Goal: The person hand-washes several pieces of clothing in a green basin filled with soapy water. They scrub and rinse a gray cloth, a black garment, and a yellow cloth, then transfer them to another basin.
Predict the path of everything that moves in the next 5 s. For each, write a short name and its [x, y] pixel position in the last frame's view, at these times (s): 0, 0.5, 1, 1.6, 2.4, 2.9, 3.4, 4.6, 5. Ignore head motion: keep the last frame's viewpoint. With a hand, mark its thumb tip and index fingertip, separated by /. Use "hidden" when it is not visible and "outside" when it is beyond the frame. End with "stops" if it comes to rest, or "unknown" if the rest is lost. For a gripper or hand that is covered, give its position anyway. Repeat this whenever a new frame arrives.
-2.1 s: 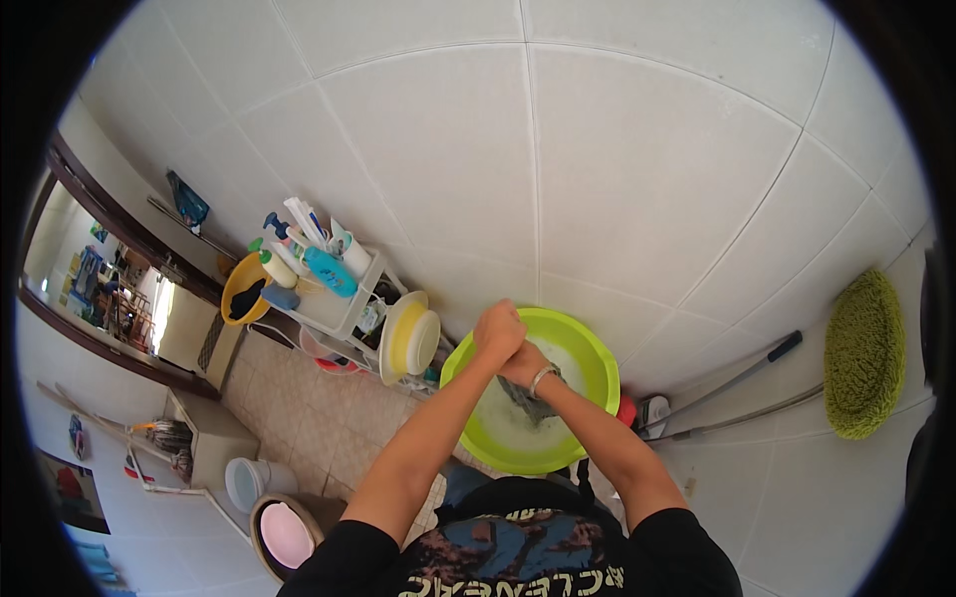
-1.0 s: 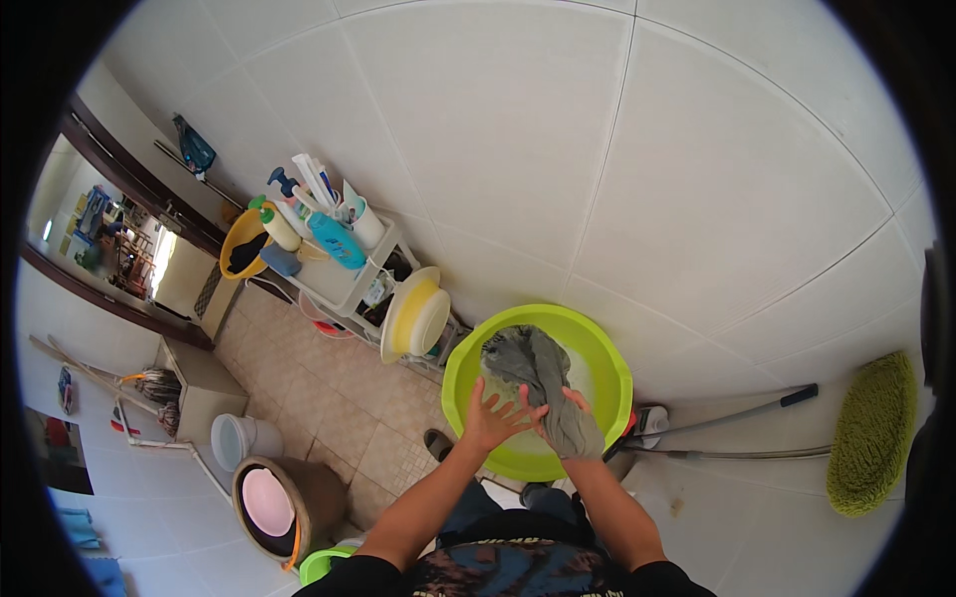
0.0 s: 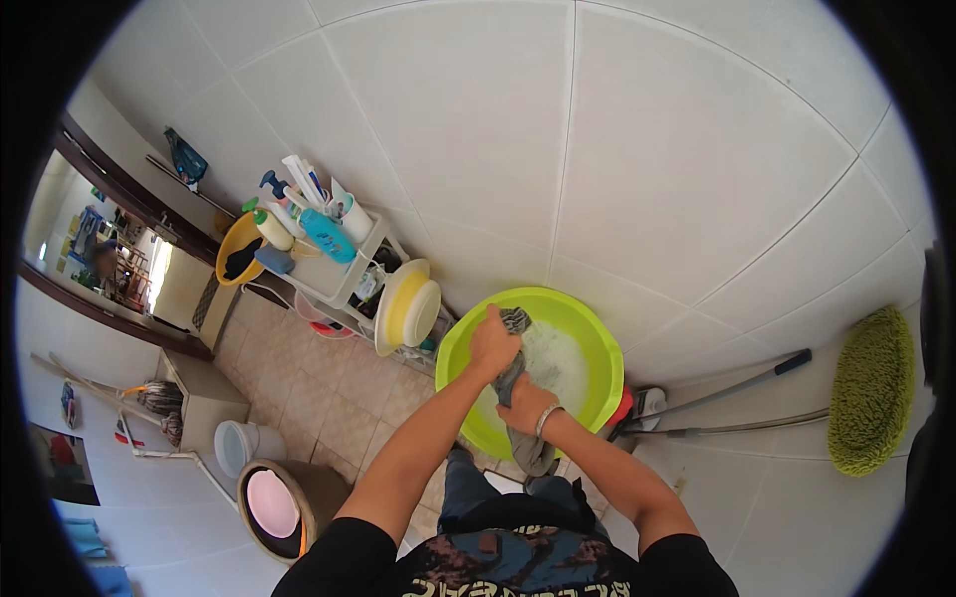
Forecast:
gray cloth: [511, 381] [555, 409] [531, 404] [538, 408] [541, 416] [536, 403] [534, 437] [547, 419] [420, 403]
left hand: [513, 341]/[493, 317] [542, 343]/[508, 339] [475, 337]/[523, 321] [520, 345]/[505, 330] [505, 327]/[511, 333] [446, 337]/[498, 339] [514, 328]/[504, 358] [545, 385]/[538, 392] [447, 434]/[427, 412]
right hand: [495, 414]/[528, 384] [535, 367]/[509, 382] [534, 374]/[489, 379] [523, 367]/[492, 375] [502, 377]/[490, 375] [534, 367]/[488, 367] [493, 401]/[479, 404] [551, 368]/[561, 367] [472, 368]/[469, 364]

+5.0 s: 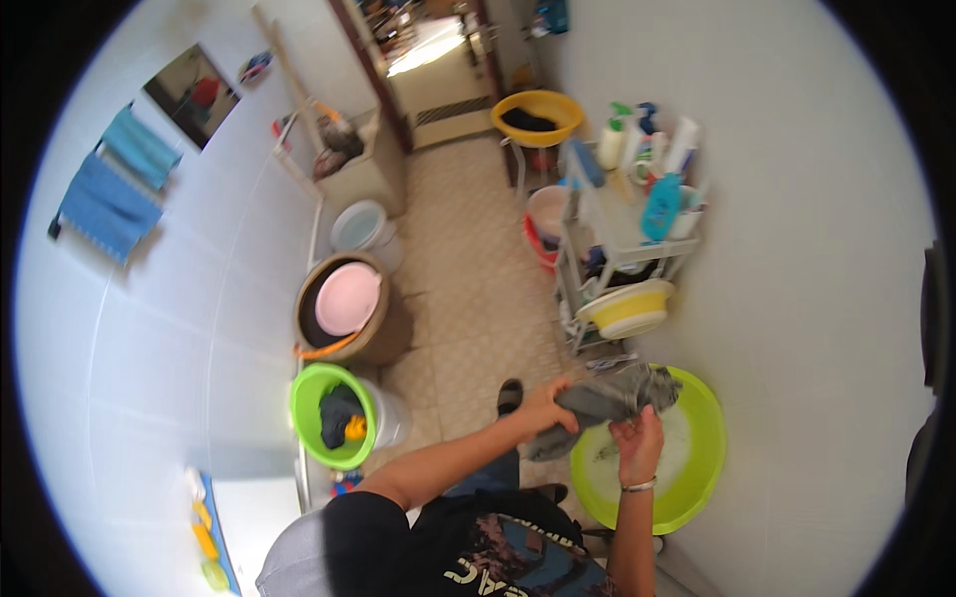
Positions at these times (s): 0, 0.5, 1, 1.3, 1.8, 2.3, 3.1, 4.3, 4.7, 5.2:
gray cloth: [605, 398] [354, 416] [309, 391] [325, 387] hidden hidden hidden hidden hidden hidden
black garment: [527, 119] [527, 119] [527, 119] [527, 119] [527, 119] [529, 122] [532, 113] [601, 402] [652, 432] [646, 446]
left hand: [574, 428]/[576, 395] [367, 426]/[351, 429] [329, 408]/[331, 411] [377, 343]/[378, 343] [421, 225]/[415, 223] [525, 140]/[522, 123] [521, 116]/[528, 115] [603, 396]/[627, 404] [649, 417]/[651, 411] [635, 418]/[648, 404]
right hand: [648, 411]/[643, 403] [604, 397]/[605, 394] [555, 333]/[559, 332] [561, 277]/[565, 276] [542, 201]/[544, 199] [551, 218]/[553, 226] [528, 211]/[531, 214] [586, 422]/[596, 436] [672, 479]/[669, 490] [640, 489]/[657, 498]

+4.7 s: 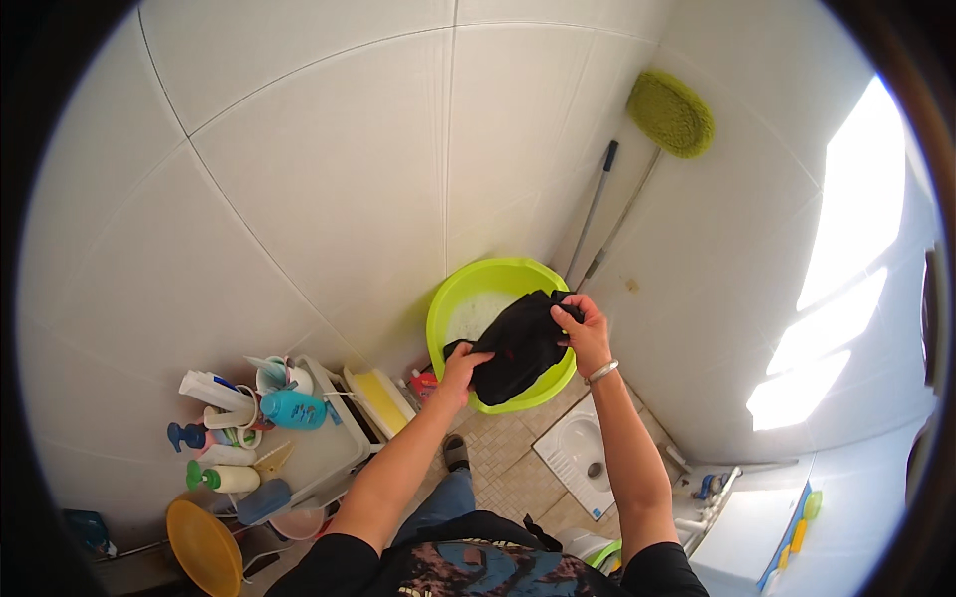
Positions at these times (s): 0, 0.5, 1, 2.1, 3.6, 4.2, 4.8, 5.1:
black garment: [517, 346] [503, 342] [506, 372] [506, 361] [495, 347] [488, 344] [493, 345] [501, 367]
left hand: [491, 352]/[481, 351] [480, 360]/[459, 354] [505, 373]/[478, 371] [480, 345]/[484, 347] [476, 347]/[446, 349] [466, 343]/[473, 336] [475, 349]/[449, 345] [485, 372]/[467, 367]
right hand: [553, 308]/[561, 306] [536, 324]/[537, 304] [511, 374]/[494, 353] [493, 340]/[497, 335] [498, 326]/[499, 317] [494, 354]/[486, 352] [499, 326]/[495, 308] [508, 360]/[488, 346]

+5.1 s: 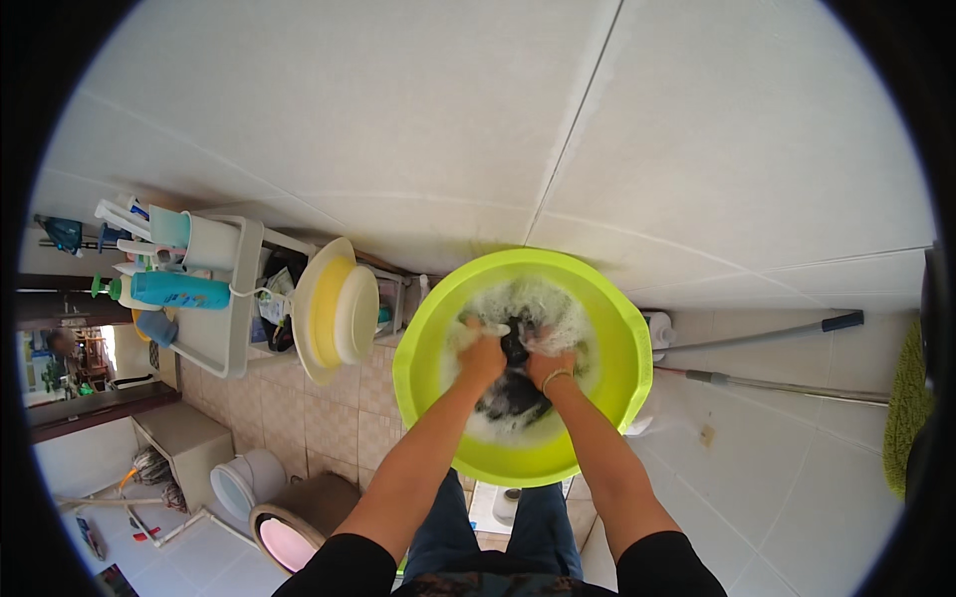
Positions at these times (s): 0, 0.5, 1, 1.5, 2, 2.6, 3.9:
black garment: [515, 366] [499, 367] [506, 372] [528, 349] [540, 362] [513, 370] [524, 366]
left hand: [496, 354]/[488, 330] [494, 326]/[516, 323] [492, 341]/[513, 338] [547, 396]/[542, 377] [522, 330]/[507, 321] [500, 324]/[506, 333] [511, 329]/[493, 327]
right hand: [529, 366]/[529, 332] [472, 410]/[481, 406] [546, 332]/[542, 349] [553, 353]/[558, 312] [555, 342]/[554, 314] [522, 344]/[535, 344] [552, 330]/[557, 330]

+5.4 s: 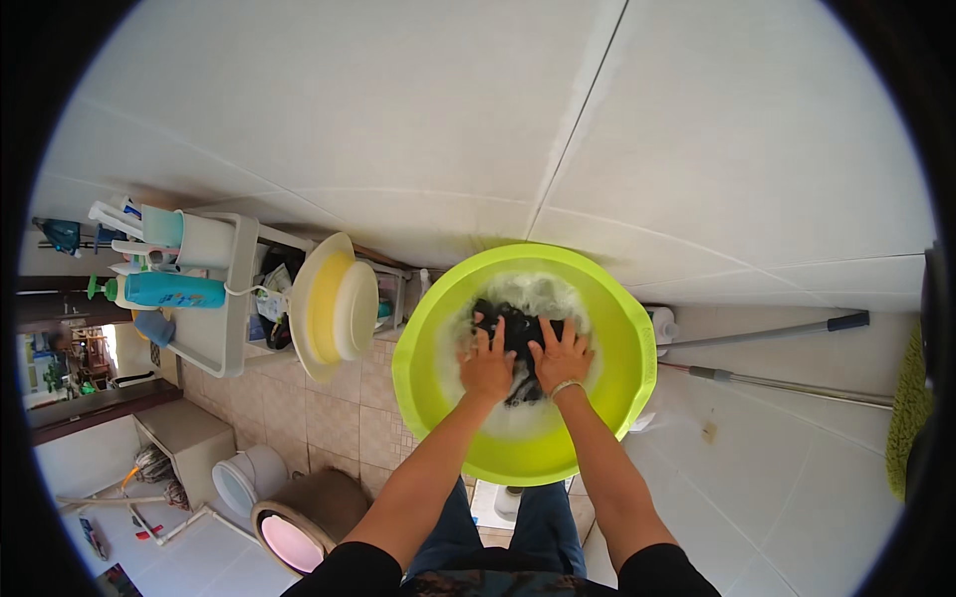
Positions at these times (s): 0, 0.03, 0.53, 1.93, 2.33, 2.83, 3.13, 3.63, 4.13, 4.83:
black garment: [520, 343] [517, 344] [514, 353] [506, 371] [480, 362] [517, 367] [518, 365] [515, 368] [501, 366] [517, 371]
left hand: [505, 353]/[494, 320] [507, 356]/[498, 322] [498, 316]/[518, 301] [492, 314]/[497, 314] [486, 329]/[497, 333] [505, 362]/[503, 337] [500, 310]/[510, 314] [499, 337]/[511, 335] [482, 352]/[478, 335] [509, 336]/[516, 338]
right hand: [537, 342]/[547, 326] [532, 345]/[542, 326] [475, 406]/[470, 395] [512, 326]/[523, 318] [468, 385]/[489, 382] [522, 352]/[534, 324] [524, 333]/[527, 318] [528, 319]/[537, 324] [513, 342]/[520, 317] [529, 333]/[538, 341]

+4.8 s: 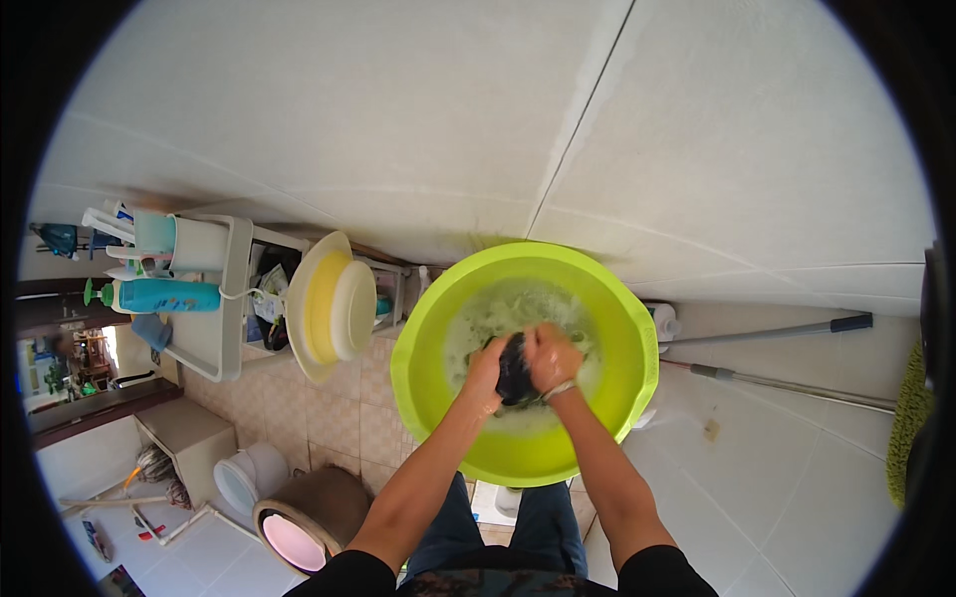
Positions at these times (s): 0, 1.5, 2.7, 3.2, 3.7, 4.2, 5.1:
black garment: [514, 370] [525, 357] [501, 445] [509, 357] [518, 364] [497, 373] [528, 354]
left hand: [505, 335]/[513, 336] [472, 325]/[480, 329] [474, 459]/[466, 428] [457, 371]/[440, 339] [509, 358]/[498, 360] [475, 334]/[501, 320] [513, 310]/[513, 313]
right hand: [526, 332]/[535, 339] [577, 345]/[581, 338] [526, 371]/[507, 341] [577, 365]/[590, 336] [533, 345]/[542, 330] [453, 390]/[478, 388] [547, 322]/[569, 310]

